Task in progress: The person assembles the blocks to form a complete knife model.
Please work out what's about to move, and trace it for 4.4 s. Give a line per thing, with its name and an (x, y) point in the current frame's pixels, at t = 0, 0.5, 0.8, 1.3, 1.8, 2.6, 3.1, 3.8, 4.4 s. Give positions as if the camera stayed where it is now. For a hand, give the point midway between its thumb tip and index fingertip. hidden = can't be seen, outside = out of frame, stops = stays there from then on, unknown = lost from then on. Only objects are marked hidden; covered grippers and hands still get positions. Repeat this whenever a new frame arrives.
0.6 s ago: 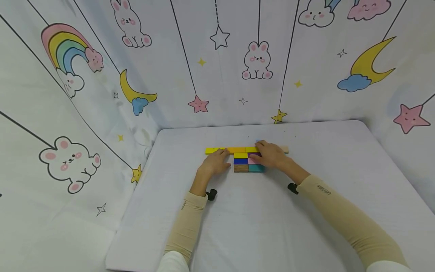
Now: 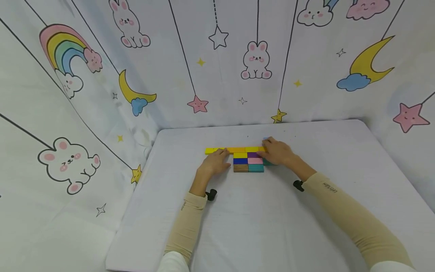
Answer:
small light blue block: (266, 140) (273, 139) (277, 139) (284, 139) (288, 140) (292, 145) (295, 151) (293, 156) (290, 161)
right hand: (262, 147) (269, 148) (273, 147) (280, 146) (284, 146) (290, 151) (292, 159) (291, 166) (288, 173)

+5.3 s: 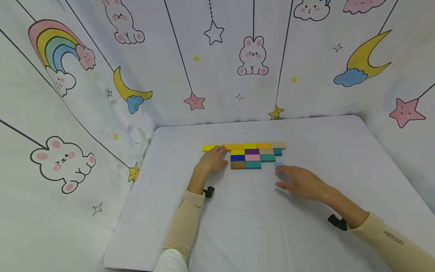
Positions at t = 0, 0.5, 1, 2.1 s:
small light blue block: (279, 165) (274, 167) (268, 166) (265, 164)
right hand: (279, 178) (274, 179) (268, 178) (264, 176)

